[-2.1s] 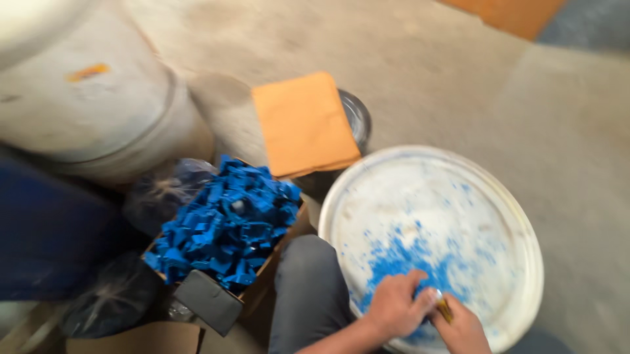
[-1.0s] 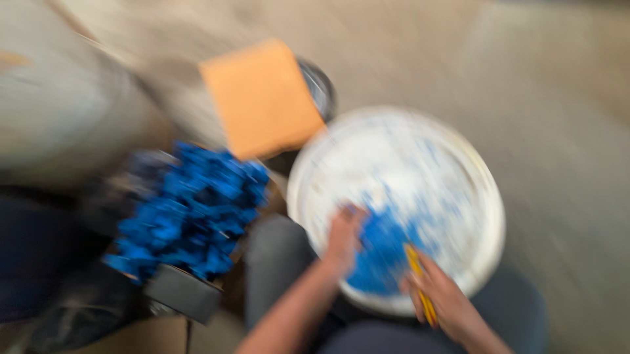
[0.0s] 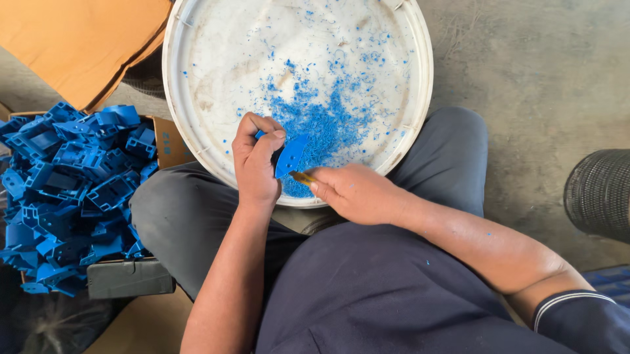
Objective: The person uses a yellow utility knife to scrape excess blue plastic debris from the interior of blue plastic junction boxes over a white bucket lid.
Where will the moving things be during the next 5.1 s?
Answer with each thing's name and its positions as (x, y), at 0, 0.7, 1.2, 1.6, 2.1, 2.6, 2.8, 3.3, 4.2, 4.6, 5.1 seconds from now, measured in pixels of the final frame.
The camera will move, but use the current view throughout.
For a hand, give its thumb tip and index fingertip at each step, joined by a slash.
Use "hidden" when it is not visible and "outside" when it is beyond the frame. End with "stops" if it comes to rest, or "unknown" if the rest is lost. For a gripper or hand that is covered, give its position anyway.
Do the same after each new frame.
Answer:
blue plastic junction box: (289, 155) (291, 153) (309, 129) (296, 123) (282, 149) (304, 136) (304, 130) (284, 141) (287, 153) (298, 154) (296, 150)
yellow utility knife: (302, 178) (317, 177) (331, 138) (324, 141) (303, 176) (322, 152) (326, 141) (323, 170) (318, 166) (316, 170) (315, 165)
left hand: (279, 136)/(271, 138) (290, 140)/(286, 137) (298, 108)/(291, 112) (280, 104)/(274, 105) (271, 130)/(265, 129) (294, 118)/(287, 117) (291, 113)/(283, 115) (267, 129)/(267, 132) (278, 134)/(272, 139) (288, 136)/(282, 141) (283, 131)/(278, 138)
right hand: (313, 184)/(310, 183) (323, 189)/(324, 182) (335, 149)/(331, 131) (329, 151)/(326, 132) (306, 184)/(296, 168) (325, 160)/(316, 144) (333, 146)/(329, 134) (329, 183)/(327, 165) (325, 174)/(316, 165) (325, 175)/(315, 175) (320, 175)/(311, 169)

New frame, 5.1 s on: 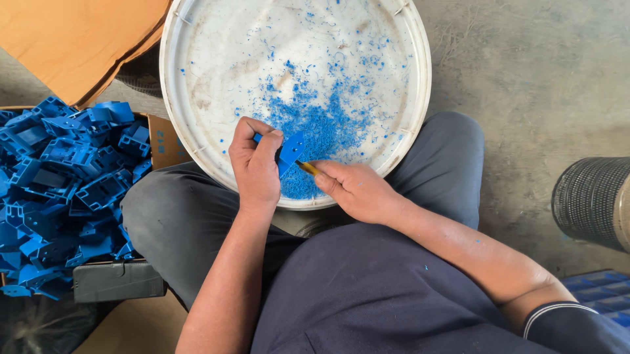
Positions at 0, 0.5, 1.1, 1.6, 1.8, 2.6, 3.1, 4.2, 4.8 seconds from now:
blue plastic junction box: (289, 152) (290, 152) (289, 153) (288, 152) (289, 153) (290, 151) (290, 129) (297, 159) (307, 171)
yellow utility knife: (309, 168) (311, 163) (307, 171) (310, 161) (311, 163) (305, 169) (340, 115) (334, 172) (328, 178)
left hand: (276, 132)/(271, 139) (278, 133)/(271, 140) (273, 134)/(269, 140) (272, 133)/(266, 141) (273, 134)/(267, 142) (275, 131)/(269, 138) (278, 108)/(276, 115) (325, 189)/(308, 143) (322, 199)/(321, 161)
right hand: (314, 178)/(305, 171) (317, 175)/(309, 157) (315, 180)/(305, 165) (315, 172)/(309, 155) (319, 174)/(314, 162) (313, 179)/(310, 169) (326, 129)/(322, 121) (341, 179)/(333, 166) (332, 184)/(333, 173)

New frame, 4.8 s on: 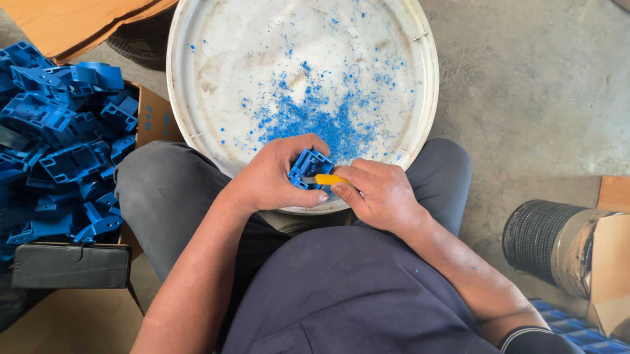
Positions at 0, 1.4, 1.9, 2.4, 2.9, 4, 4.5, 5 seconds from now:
yellow utility knife: (329, 180) (325, 171) (327, 160) (328, 170) (328, 164) (335, 169) stops
left hand: (322, 200)/(325, 163) (342, 183)/(322, 152) (344, 175)/(316, 143) (343, 189)/(322, 148) (343, 183)/(320, 145) (337, 188)/(323, 149) stops
right hand: (333, 187)/(334, 176) (340, 181)/(333, 163) (341, 173)/(331, 157) (336, 177)/(334, 167) (338, 175)/(335, 160) (339, 177)/(340, 169) stops

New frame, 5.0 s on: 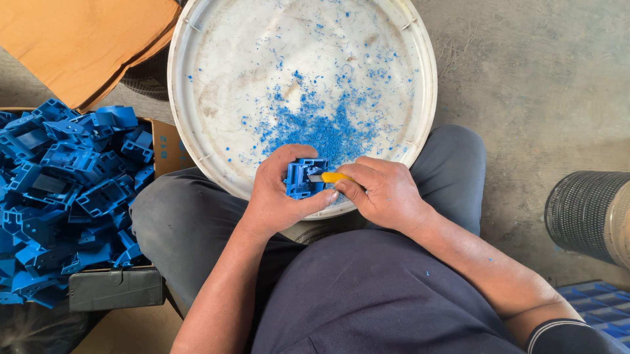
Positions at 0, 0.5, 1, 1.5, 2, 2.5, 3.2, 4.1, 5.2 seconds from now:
left hand: (335, 195)/(316, 159) (334, 194)/(318, 164) (328, 187)/(313, 156) (324, 189)/(321, 162) (325, 189)/(322, 164) (321, 193)/(323, 166) (331, 187)/(314, 162) (338, 187)/(314, 158) (331, 184)/(314, 156)
right hand: (337, 184)/(339, 174) (335, 184)/(337, 174) (340, 175)/(337, 179) (338, 178)/(343, 179) (337, 178)/(344, 180) (337, 182)/(340, 183) (332, 180)/(330, 160) (336, 175)/(337, 179) (337, 174)/(332, 164)

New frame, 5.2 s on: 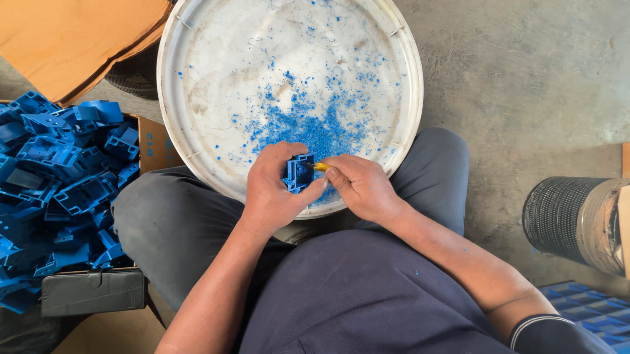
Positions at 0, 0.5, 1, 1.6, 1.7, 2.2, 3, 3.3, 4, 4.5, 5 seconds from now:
yellow utility knife: (321, 166) (321, 172) (320, 171) (319, 170) (318, 170) (318, 184) (317, 190) (319, 180) (320, 183) stops
left hand: (321, 182)/(305, 154) (328, 183)/(305, 153) (329, 183)/(307, 153) (328, 180)/(305, 152) (327, 180)/(304, 153) (320, 195)/(313, 165) (318, 199)/(313, 169) (319, 194)/(311, 162) (318, 195)/(313, 163) (324, 202)/(316, 165) (323, 204)/(317, 169)
right hand: (327, 173)/(322, 163) (330, 176)/(321, 162) (329, 177)/(319, 161) (332, 179)/(320, 160) (333, 178)/(319, 160) (326, 186)/(324, 187) (324, 196)/(322, 184) (326, 188)/(325, 175) (324, 191)/(323, 177) stops

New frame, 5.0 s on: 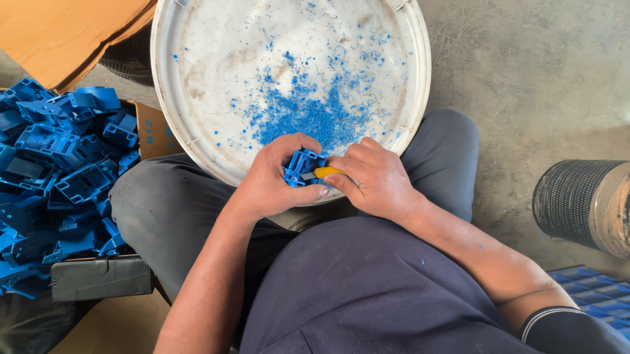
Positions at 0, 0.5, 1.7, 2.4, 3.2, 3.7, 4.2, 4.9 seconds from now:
right hand: (326, 181)/(328, 165) (331, 179)/(327, 165) (331, 180)/(329, 170) (329, 178)/(332, 170) (329, 175)/(331, 170) (331, 174)/(332, 174) (330, 181)/(335, 180) (332, 181)/(339, 179)

